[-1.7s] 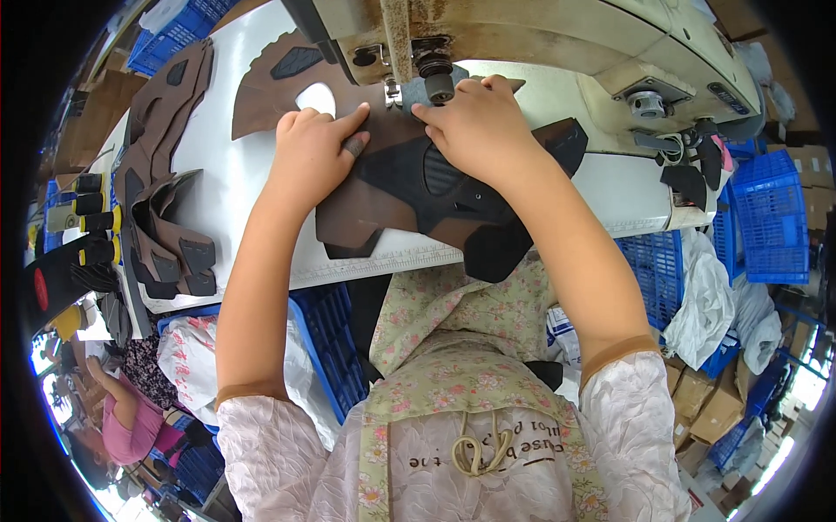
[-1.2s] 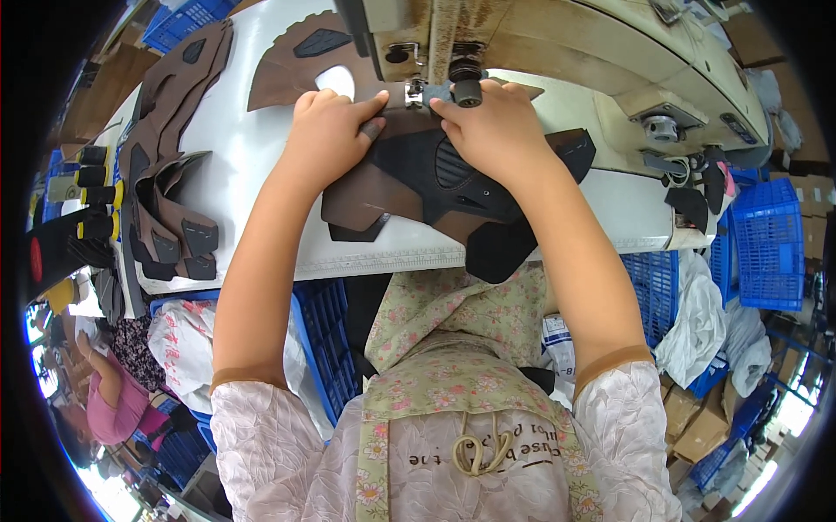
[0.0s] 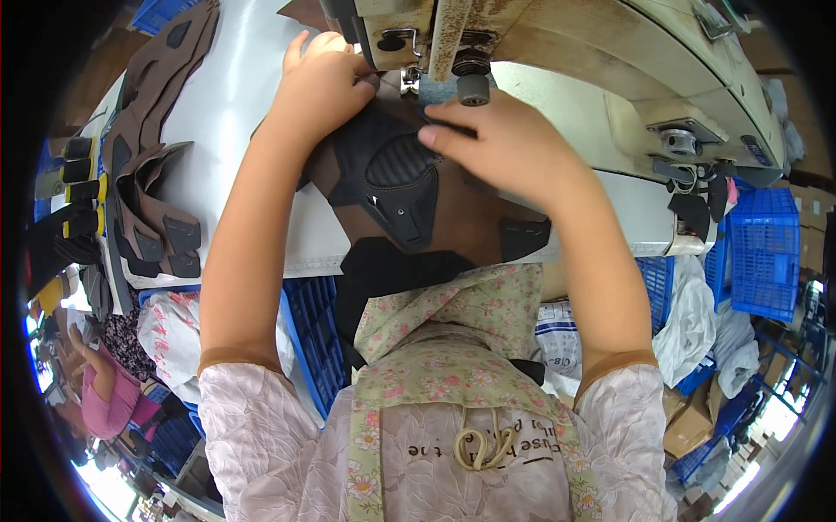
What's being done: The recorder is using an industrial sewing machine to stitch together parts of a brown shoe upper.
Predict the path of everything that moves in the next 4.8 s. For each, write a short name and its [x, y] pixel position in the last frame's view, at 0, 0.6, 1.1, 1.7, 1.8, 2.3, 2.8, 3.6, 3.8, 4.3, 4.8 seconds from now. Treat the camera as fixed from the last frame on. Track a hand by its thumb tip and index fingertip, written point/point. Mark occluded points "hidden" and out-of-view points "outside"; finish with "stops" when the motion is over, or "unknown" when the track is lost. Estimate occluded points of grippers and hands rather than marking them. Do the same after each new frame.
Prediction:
brown and black shoe upper: [395, 159] [392, 154] [387, 140] [396, 141] [396, 144] [347, 103] [348, 98] [339, 96] [336, 101] [333, 104] [332, 107]
left hand: [365, 83]/[370, 73] [378, 78]/[377, 67] [365, 60]/[376, 49] [377, 107]/[370, 80] [375, 117]/[364, 83] [430, 150]/[431, 117] [404, 144]/[415, 123] [391, 147]/[413, 120] [395, 148]/[423, 120] [393, 150]/[419, 128] [391, 154]/[420, 130]
right hand: [430, 140]/[442, 138] [434, 150]/[449, 121] [437, 123]/[446, 101] [441, 112]/[451, 105] [444, 106]/[449, 108] [433, 111]/[452, 105] [452, 119]/[443, 103] [453, 126]/[446, 105] stops

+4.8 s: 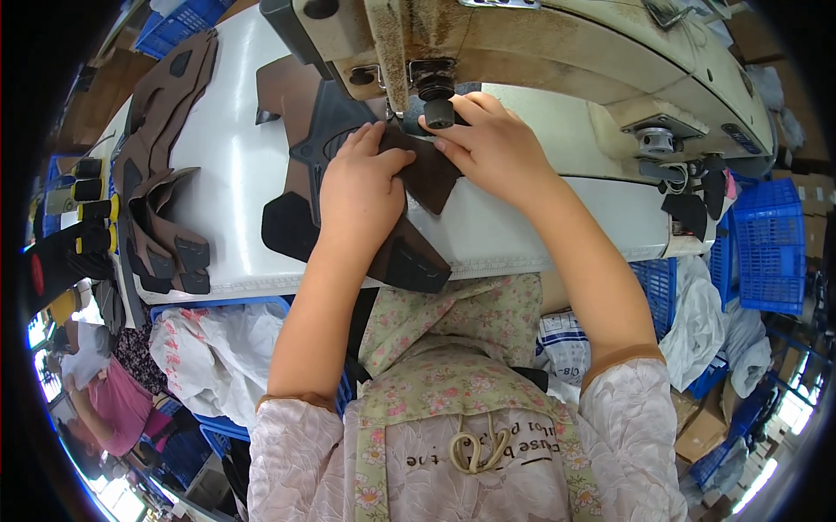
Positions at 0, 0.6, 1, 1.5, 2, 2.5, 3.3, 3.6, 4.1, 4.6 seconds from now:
brown and black shoe upper: [324, 134] [319, 133] [312, 127] [310, 119] [310, 120] [305, 117] [373, 148] [379, 146] [346, 108] [330, 107]
left hand: [381, 175]/[407, 151] [373, 162]/[401, 142] [375, 151]/[398, 138] [377, 140]/[397, 130] [381, 141]/[400, 131] [361, 138]/[392, 129] [325, 138]/[370, 122] [333, 127]/[371, 122] [361, 171]/[392, 142] [375, 162]/[395, 130]
right hand: [443, 144]/[432, 126] [438, 143]/[426, 121] [436, 137]/[425, 115] [434, 130]/[426, 109] [436, 129]/[431, 111] [502, 82]/[506, 70] [495, 66]/[501, 54] [530, 103]/[516, 68] [483, 170]/[451, 136] [508, 129]/[497, 82]

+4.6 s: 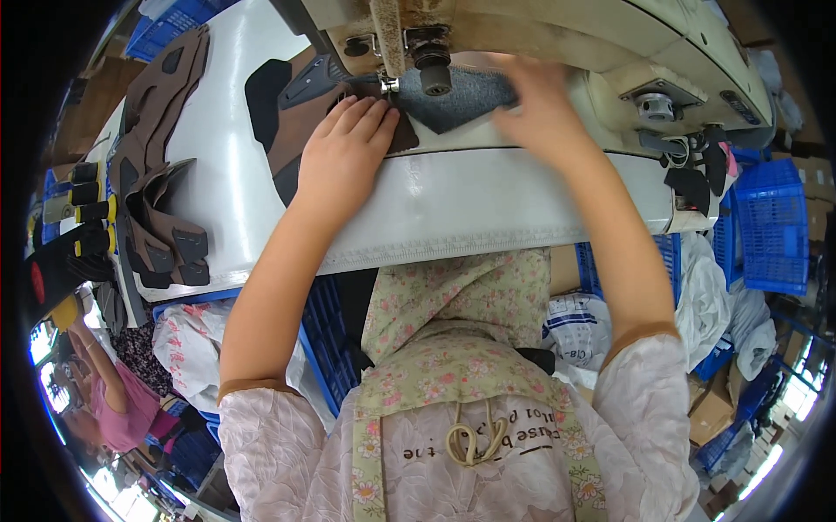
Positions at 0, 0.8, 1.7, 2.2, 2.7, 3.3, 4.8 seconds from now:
brown and black shoe upper: [327, 89] [327, 82] [326, 82] [326, 80] [327, 81] [319, 80] [305, 66]
left hand: [373, 141]/[393, 109] [368, 142]/[394, 108] [359, 138]/[389, 104] [351, 135]/[391, 99] [354, 135]/[395, 100] [352, 140]/[394, 107] [328, 117]/[364, 100]
right hand: [506, 105]/[493, 59] [559, 109]/[530, 62] [436, 135]/[411, 106] [437, 135]/[417, 104] [441, 137]/[421, 106] [445, 138]/[423, 105] [435, 139]/[430, 127]

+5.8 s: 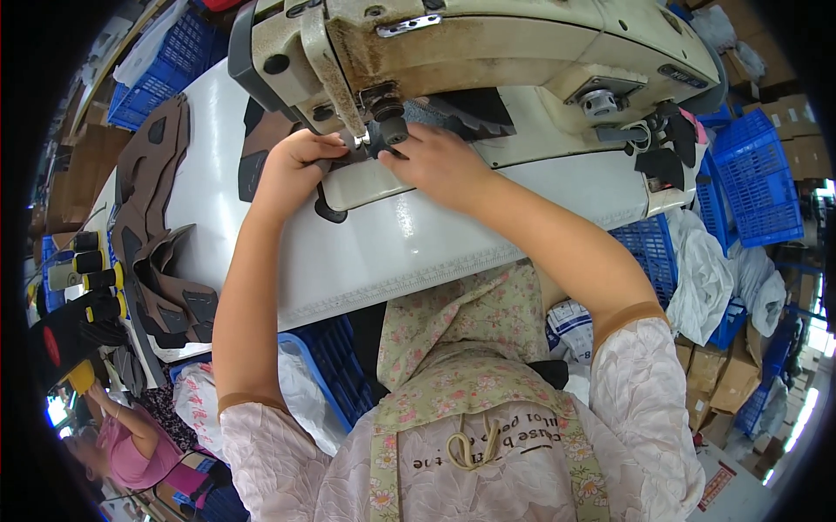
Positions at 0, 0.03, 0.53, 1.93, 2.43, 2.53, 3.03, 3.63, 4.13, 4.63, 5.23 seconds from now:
brown and black shoe upper: [272, 130] [272, 131] [272, 134] [265, 129] [264, 126] [262, 126] [262, 127] [262, 130] [257, 144] [254, 153] [262, 147]
gray sewing machine handwheel: [711, 94] [711, 94] [711, 94] [711, 94] [711, 94] [711, 94] [711, 94] [711, 94] [719, 89] [705, 77] [713, 89]
left hand: [316, 169]/[342, 150] [316, 169]/[342, 150] [318, 169]/[345, 149] [332, 144]/[346, 132] [335, 146]/[348, 134] [333, 147]/[349, 134] [330, 149]/[349, 134] [330, 149]/[348, 134] [312, 159]/[338, 136] [309, 164]/[332, 143] [323, 155]/[345, 137]
right hand: [402, 171]/[392, 158] [401, 171]/[391, 157] [402, 168]/[380, 154] [381, 152]/[386, 143] [399, 158]/[399, 156] [398, 158]/[398, 158] [387, 152]/[388, 143] [386, 150]/[384, 143] [711, 104]/[723, 97] [710, 86]/[714, 81] [692, 117]/[701, 116]

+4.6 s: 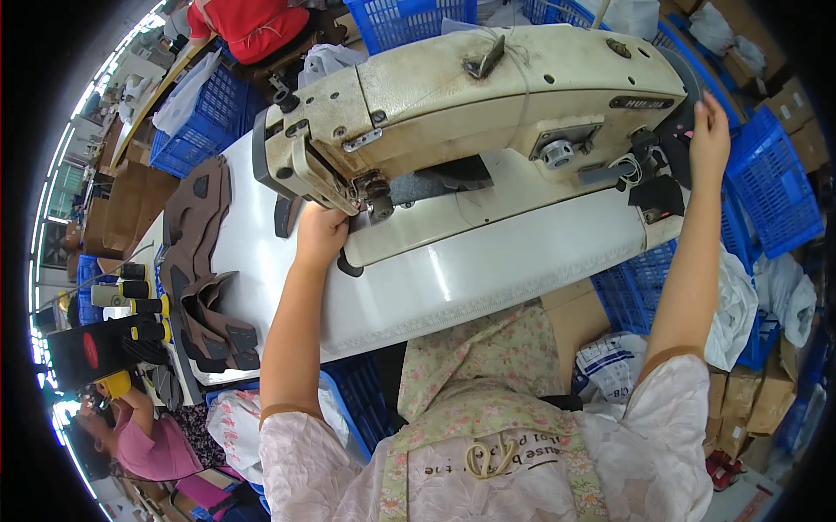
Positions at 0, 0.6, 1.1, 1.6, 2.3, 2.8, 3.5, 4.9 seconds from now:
brown and black shoe upper: [290, 211] [296, 206] [297, 204] [403, 179] [403, 179] [286, 209] [291, 204] [267, 217]
orange thread snips: hidden hidden hidden hidden [678, 201] [393, 282] [341, 257] [367, 261]
left hand: [337, 222]/[355, 204] [349, 214]/[366, 199] [340, 215]/[358, 196] [320, 215]/[334, 196] [312, 208]/[332, 192] [353, 206]/[354, 196] [359, 223]/[362, 214] [307, 223]/[311, 199]
right hand: [698, 102]/[702, 94] [687, 139]/[697, 136] [694, 115]/[694, 133] [674, 216]/[671, 209] [698, 192]/[689, 183] [389, 286]/[380, 246] [347, 242]/[332, 222] [369, 272]/[372, 264]

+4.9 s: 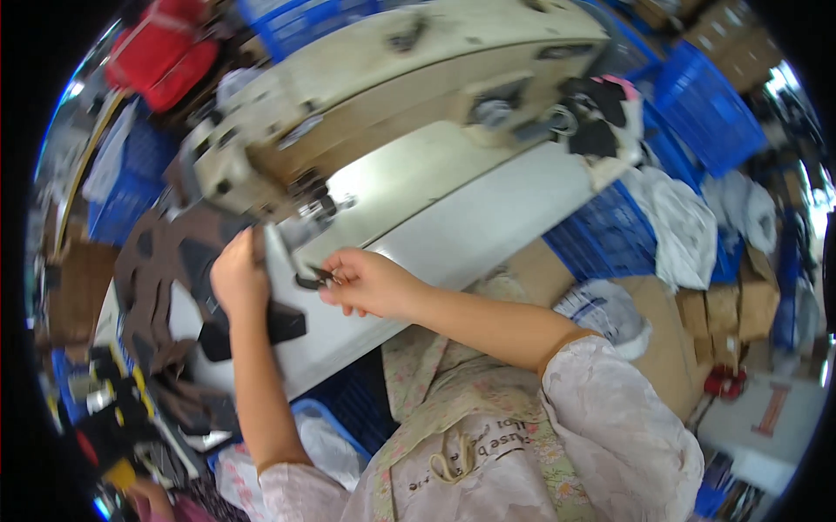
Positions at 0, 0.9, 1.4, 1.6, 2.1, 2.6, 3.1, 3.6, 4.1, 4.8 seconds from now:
brown and black shoe upper: [209, 261] [203, 270] [189, 274] [168, 293] [171, 324] [389, 413] [384, 365] [385, 372] [373, 348] [382, 357]
orange thread snips: [320, 277] [539, 149] stops
black fabric patch: [594, 138] [594, 138] [590, 139] [636, 143] [385, 450] [449, 354] [387, 278] [371, 309] [354, 286] [336, 278]
left hand: [249, 256]/[248, 231] [242, 252]/[244, 247] [231, 253]/[230, 247] [179, 242]/[177, 235] [114, 318]/[115, 301] [318, 410]/[234, 381] [350, 272]/[334, 281] [323, 277]/[320, 293] [317, 255]/[310, 272] [345, 288]/[328, 274]
right hand: [325, 287]/[326, 279] [541, 169]/[528, 156] [600, 155]/[588, 136] [624, 141]/[617, 126] [404, 398]/[379, 402] [448, 334]/[445, 320] [402, 277]/[410, 269] [385, 245]/[383, 214] [388, 249]/[370, 233] [373, 277]/[363, 249]

